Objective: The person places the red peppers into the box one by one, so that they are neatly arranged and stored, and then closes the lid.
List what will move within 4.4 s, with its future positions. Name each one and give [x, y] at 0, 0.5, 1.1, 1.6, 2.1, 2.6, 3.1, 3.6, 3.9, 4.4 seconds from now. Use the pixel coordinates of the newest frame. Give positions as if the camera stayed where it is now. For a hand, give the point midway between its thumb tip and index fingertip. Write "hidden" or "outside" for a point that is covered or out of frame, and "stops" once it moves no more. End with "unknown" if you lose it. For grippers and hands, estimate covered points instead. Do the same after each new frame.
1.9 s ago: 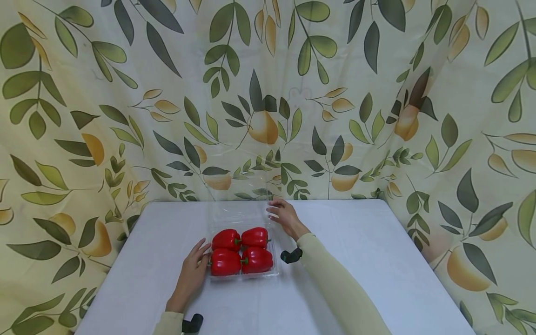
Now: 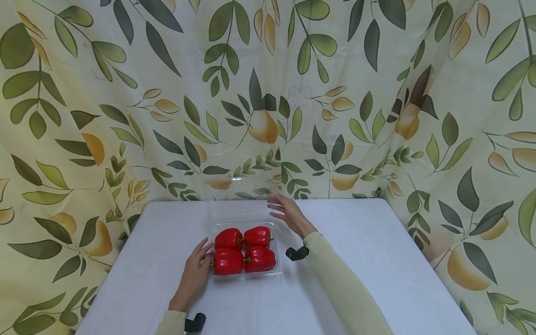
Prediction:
right hand: [281, 195] [282, 195] [280, 197] [280, 199] [281, 202] [282, 204] [282, 207] [283, 209] [284, 211] [287, 214]

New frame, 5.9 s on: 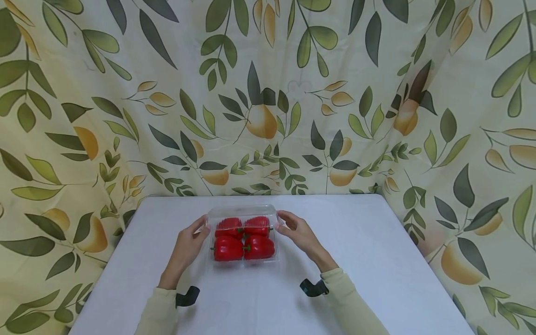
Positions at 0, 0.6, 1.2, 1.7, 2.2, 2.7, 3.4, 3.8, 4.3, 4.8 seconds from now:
left hand: [218, 220] [220, 226] [223, 229] [223, 233] [224, 235] [222, 238] stops
right hand: [285, 218] [286, 221] [284, 225] [284, 229] [283, 231] [285, 232] stops

